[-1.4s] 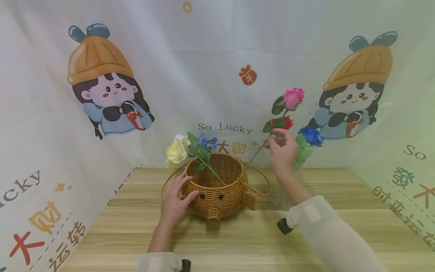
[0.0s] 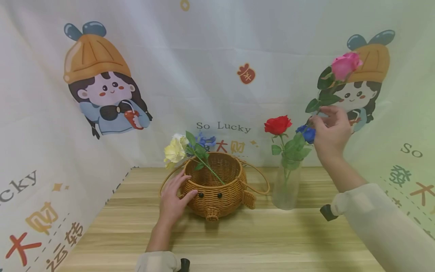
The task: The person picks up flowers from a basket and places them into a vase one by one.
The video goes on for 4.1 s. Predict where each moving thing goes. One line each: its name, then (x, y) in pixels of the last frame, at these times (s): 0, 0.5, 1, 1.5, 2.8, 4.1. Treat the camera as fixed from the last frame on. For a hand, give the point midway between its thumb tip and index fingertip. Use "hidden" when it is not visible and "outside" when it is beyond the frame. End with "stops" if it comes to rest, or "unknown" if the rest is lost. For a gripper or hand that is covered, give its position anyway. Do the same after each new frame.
pink rose: (345, 66) (342, 70) (323, 89) (303, 103) (307, 107) (307, 107)
right hand: (305, 113) (305, 115) (295, 129) (286, 139) (276, 157) (224, 152)

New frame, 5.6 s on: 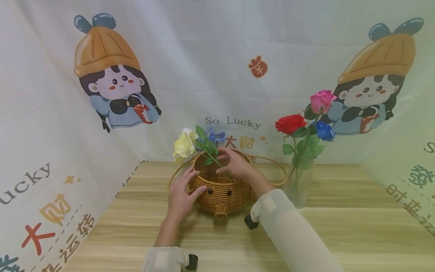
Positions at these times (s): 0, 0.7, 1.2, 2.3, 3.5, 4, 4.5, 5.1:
white rose: (188, 132) (188, 132) (189, 132) (205, 107) (234, 97) (258, 92) (287, 88) (342, 78)
right hand: (212, 158) (210, 164) (210, 162) (218, 149) (234, 148) (241, 146) (254, 142) (278, 134)

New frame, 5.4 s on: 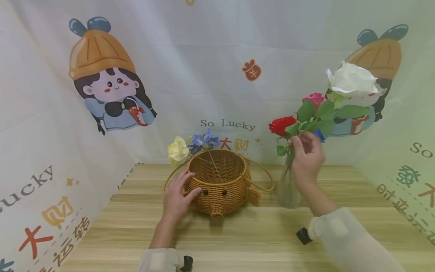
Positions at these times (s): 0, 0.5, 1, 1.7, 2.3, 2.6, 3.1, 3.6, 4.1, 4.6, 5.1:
white rose: (351, 81) (382, 60) (405, 56) (371, 78) (347, 89) (339, 93) (337, 99) (335, 100) (339, 99) stops
right hand: (285, 134) (307, 123) (320, 119) (309, 132) (301, 141) (299, 144) (297, 149) (295, 150) (298, 152) (286, 160) (264, 161)

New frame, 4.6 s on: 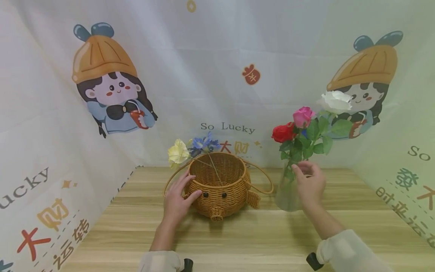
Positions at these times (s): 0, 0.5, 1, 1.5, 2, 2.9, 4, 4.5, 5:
blue iris: (205, 144) (205, 144) (205, 144) (205, 144) (205, 144) (205, 144) (203, 145) (209, 136) (210, 128)
right hand: (285, 162) (264, 164) (248, 161) (230, 152) (210, 148) (207, 159) (208, 161) (210, 157) (213, 154)

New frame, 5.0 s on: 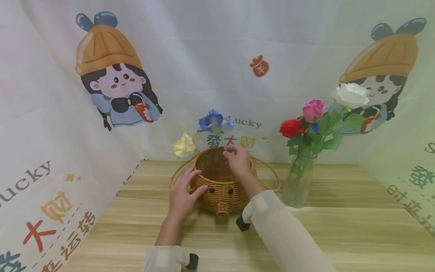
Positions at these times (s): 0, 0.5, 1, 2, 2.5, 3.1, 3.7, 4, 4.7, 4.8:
blue iris: (215, 122) (224, 115) (261, 97) (316, 79) (320, 75) (318, 89) (315, 102) (313, 106) (306, 109) (303, 110)
right hand: (218, 149) (226, 144) (246, 131) (291, 116) (297, 111) (296, 121) (293, 132) (291, 134) (288, 136) (287, 137)

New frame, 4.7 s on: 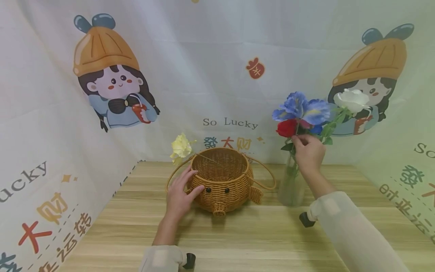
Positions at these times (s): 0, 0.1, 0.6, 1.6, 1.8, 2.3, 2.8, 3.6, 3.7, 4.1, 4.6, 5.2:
blue iris: (300, 110) (298, 111) (292, 115) (293, 126) (292, 127) (289, 124) (286, 128) stops
right hand: (284, 137) (283, 138) (282, 140) (282, 145) (282, 146) (282, 144) (282, 147) (271, 162) (268, 163) (255, 163) (239, 159) (223, 153)

